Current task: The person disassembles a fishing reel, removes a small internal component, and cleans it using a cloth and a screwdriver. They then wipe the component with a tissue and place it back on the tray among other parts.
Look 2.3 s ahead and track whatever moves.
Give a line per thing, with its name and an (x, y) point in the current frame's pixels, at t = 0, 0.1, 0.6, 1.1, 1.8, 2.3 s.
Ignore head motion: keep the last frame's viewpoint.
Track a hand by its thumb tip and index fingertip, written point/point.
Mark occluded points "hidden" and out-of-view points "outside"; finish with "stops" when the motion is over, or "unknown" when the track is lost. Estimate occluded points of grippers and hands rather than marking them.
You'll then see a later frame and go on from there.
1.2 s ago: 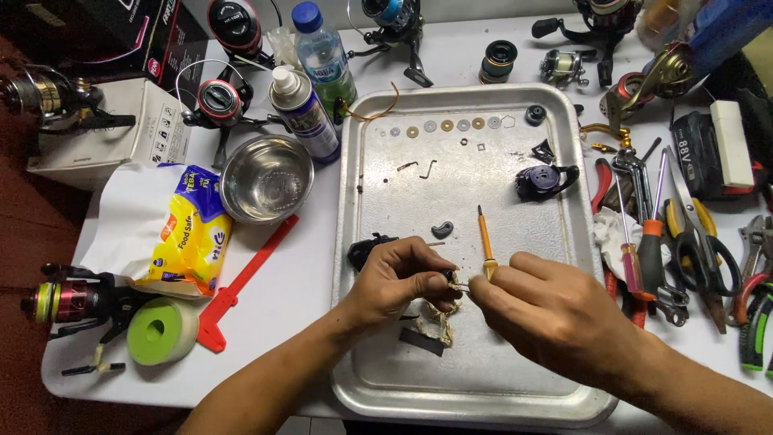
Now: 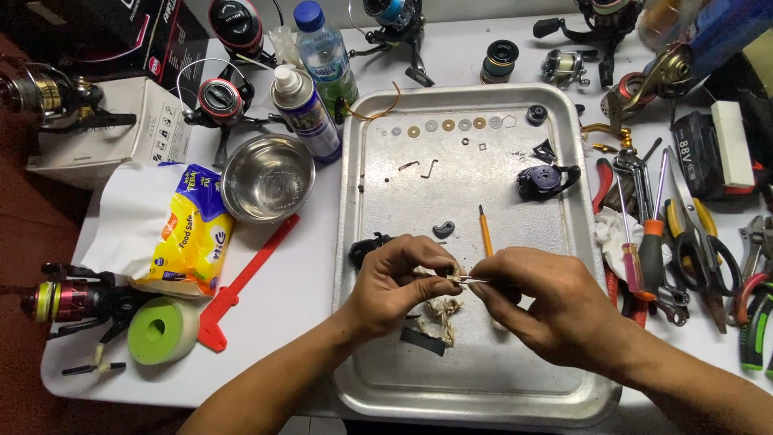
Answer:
small black reel component: (446, 272) (445, 271) (447, 274) (448, 276) (447, 290) (447, 289)
metal tweezers: (486, 282) (485, 281) (470, 282) (472, 284) (516, 266) (518, 271)
small dirty tissue wad: (458, 277) (458, 276) (456, 277) (458, 279) (483, 268) (480, 278)
left hand: (449, 289)/(441, 269) (449, 287)/(441, 271) (446, 276)/(448, 267) (444, 269)/(445, 271) (436, 285)/(449, 281) (436, 281)/(447, 281)
right hand: (475, 292)/(471, 284) (477, 293)/(473, 283) (482, 293)/(477, 288) (493, 299)/(482, 283) (511, 280)/(502, 267) (501, 284)/(495, 278)

